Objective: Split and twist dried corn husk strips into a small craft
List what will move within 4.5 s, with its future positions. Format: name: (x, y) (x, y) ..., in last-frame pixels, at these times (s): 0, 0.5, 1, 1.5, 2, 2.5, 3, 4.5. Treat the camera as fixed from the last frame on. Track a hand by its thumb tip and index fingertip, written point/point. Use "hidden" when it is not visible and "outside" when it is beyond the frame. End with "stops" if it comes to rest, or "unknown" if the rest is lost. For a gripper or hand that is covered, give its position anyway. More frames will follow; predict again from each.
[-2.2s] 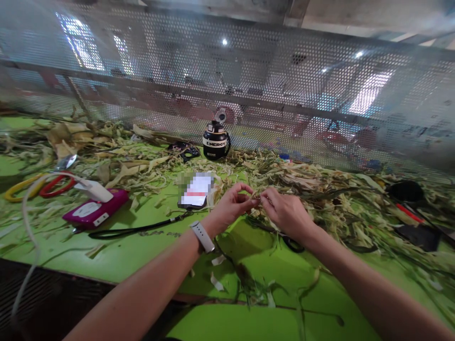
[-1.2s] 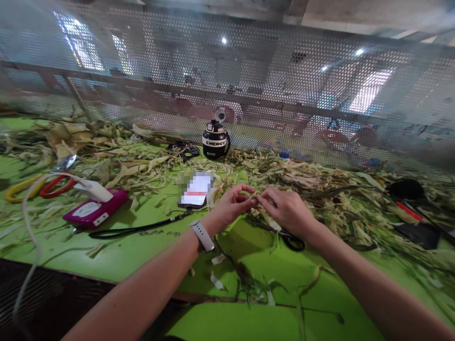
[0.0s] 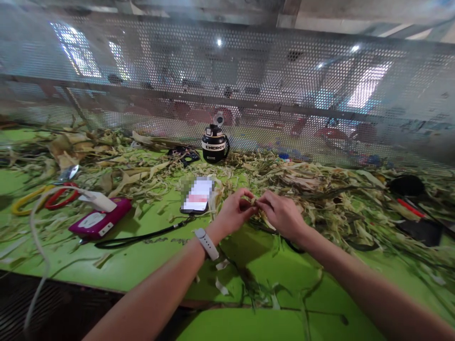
small twisted corn husk craft: (255, 206) (255, 203) (256, 209) (258, 205) (258, 208) (267, 225) (264, 212) (254, 198)
left hand: (262, 208)/(254, 201) (261, 208)/(254, 198) (261, 222)/(261, 194) (263, 207)/(252, 195) (261, 208)/(262, 204) (268, 226)/(266, 233) (267, 211)/(261, 222) (259, 201)/(243, 205)
right hand: (259, 203)/(258, 206) (261, 202)/(258, 204) (261, 211)/(259, 212) (259, 198)/(261, 200) (259, 198)/(262, 200) (261, 192)/(265, 195) (266, 184)/(266, 195) (262, 188)/(264, 199)

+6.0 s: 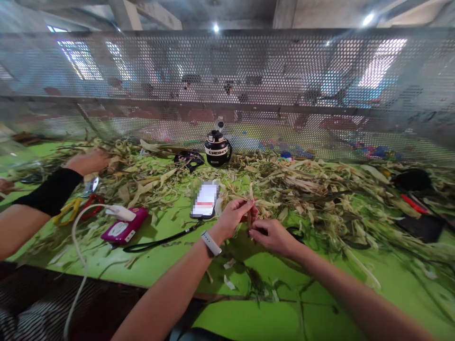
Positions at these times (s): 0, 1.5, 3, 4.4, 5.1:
small twisted corn husk craft: (252, 210) (261, 217) (265, 214) (255, 203) (253, 209)
left hand: (256, 203)/(255, 209) (266, 216)/(257, 225) (264, 218)/(261, 228) (255, 202)/(256, 198) (254, 202)/(252, 209)
right hand: (250, 232)/(257, 241) (264, 205)/(272, 219) (265, 203)/(264, 212) (256, 224)/(249, 215) (260, 218)/(261, 231)

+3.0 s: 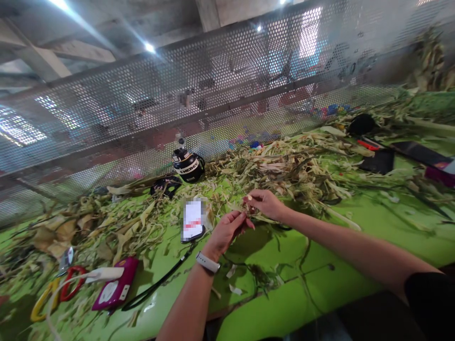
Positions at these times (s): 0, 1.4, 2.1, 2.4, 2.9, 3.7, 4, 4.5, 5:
small twisted corn husk craft: (247, 209) (233, 203) (234, 210) (246, 207) (247, 211) (250, 212) (252, 212) (249, 213) (231, 199)
left hand: (247, 214)/(248, 223) (233, 203)/(235, 198) (233, 203)/(235, 209) (247, 210)/(249, 213) (252, 215)/(250, 222) (254, 216)/(251, 225) (255, 216)/(252, 227) (248, 213)/(251, 224) (229, 202)/(233, 200)
right hand: (243, 200)/(247, 207) (239, 223)/(233, 217) (241, 216)/(247, 227) (243, 199)/(240, 202) (242, 202)/(241, 207) (244, 197)/(241, 208) (246, 193)/(248, 206) (249, 189)/(248, 207) (248, 196)/(244, 209)

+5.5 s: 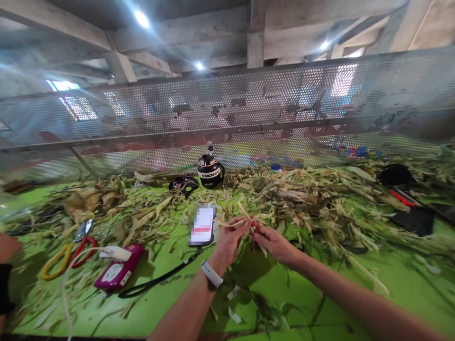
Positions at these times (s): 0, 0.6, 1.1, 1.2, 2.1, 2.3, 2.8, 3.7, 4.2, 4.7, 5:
left hand: (252, 224)/(250, 220) (249, 220)/(248, 219) (259, 231)/(258, 221) (260, 231)/(258, 221) (252, 225)/(247, 228) (255, 234)/(254, 236) (259, 230)/(257, 220) (246, 224)/(242, 215) (251, 224)/(252, 221) (257, 233)/(258, 237) (258, 230)/(256, 229)
right hand: (252, 234)/(254, 245) (256, 232)/(256, 233) (262, 222)/(262, 228) (263, 222)/(262, 228) (259, 231)/(256, 233) (261, 229)/(258, 231) (260, 225)/(262, 229) (260, 234)/(256, 238) (257, 232)/(258, 235) (262, 225)/(261, 229) (260, 222)/(262, 226)

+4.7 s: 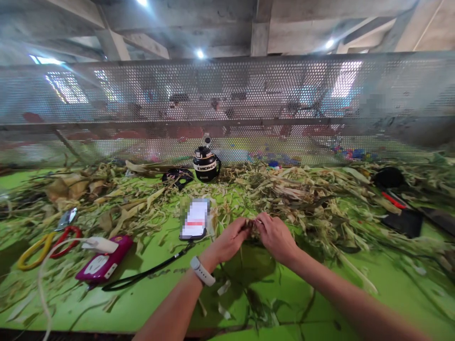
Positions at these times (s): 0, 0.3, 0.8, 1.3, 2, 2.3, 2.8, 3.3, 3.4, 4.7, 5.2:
left hand: (251, 230)/(252, 233) (253, 227)/(251, 225) (244, 216)/(240, 221) (244, 218)/(241, 224) (254, 230)/(252, 228) (254, 228)/(246, 224) (256, 231)/(249, 226) (258, 235)/(250, 227) (258, 234)/(249, 227) (262, 238)/(250, 231) (260, 238)/(259, 233)
right hand: (256, 222)/(256, 225) (255, 219)/(257, 223) (255, 222)/(251, 221) (268, 230)/(253, 214) (255, 219)/(252, 222) (251, 226)/(254, 230) (251, 227)/(252, 220) (254, 227)/(254, 220) (253, 227)/(254, 220) (258, 222)/(252, 220) (257, 225)/(251, 220)

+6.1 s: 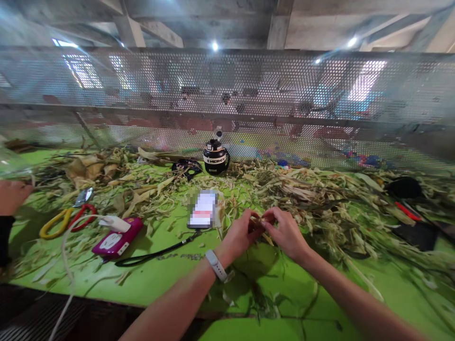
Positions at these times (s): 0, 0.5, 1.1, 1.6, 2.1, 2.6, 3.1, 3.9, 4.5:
small twisted corn husk craft: (259, 224) (259, 221) (274, 247) (271, 235) (275, 243) (274, 242) (270, 242) stops
left hand: (266, 230)/(261, 222) (264, 225)/(260, 219) (275, 250)/(278, 244) (274, 240)/(263, 220) (278, 249)/(275, 256) (278, 251)/(282, 254) (277, 250)/(269, 255) (273, 250)/(269, 252) (273, 250)/(263, 253)
right hand: (263, 222)/(262, 219) (261, 221)/(261, 222) (261, 225)/(262, 243) (265, 214)/(272, 226) (268, 210)/(273, 221) (269, 209)/(273, 223) (265, 228)/(271, 236) (263, 230)/(269, 236) (263, 229)/(266, 231)

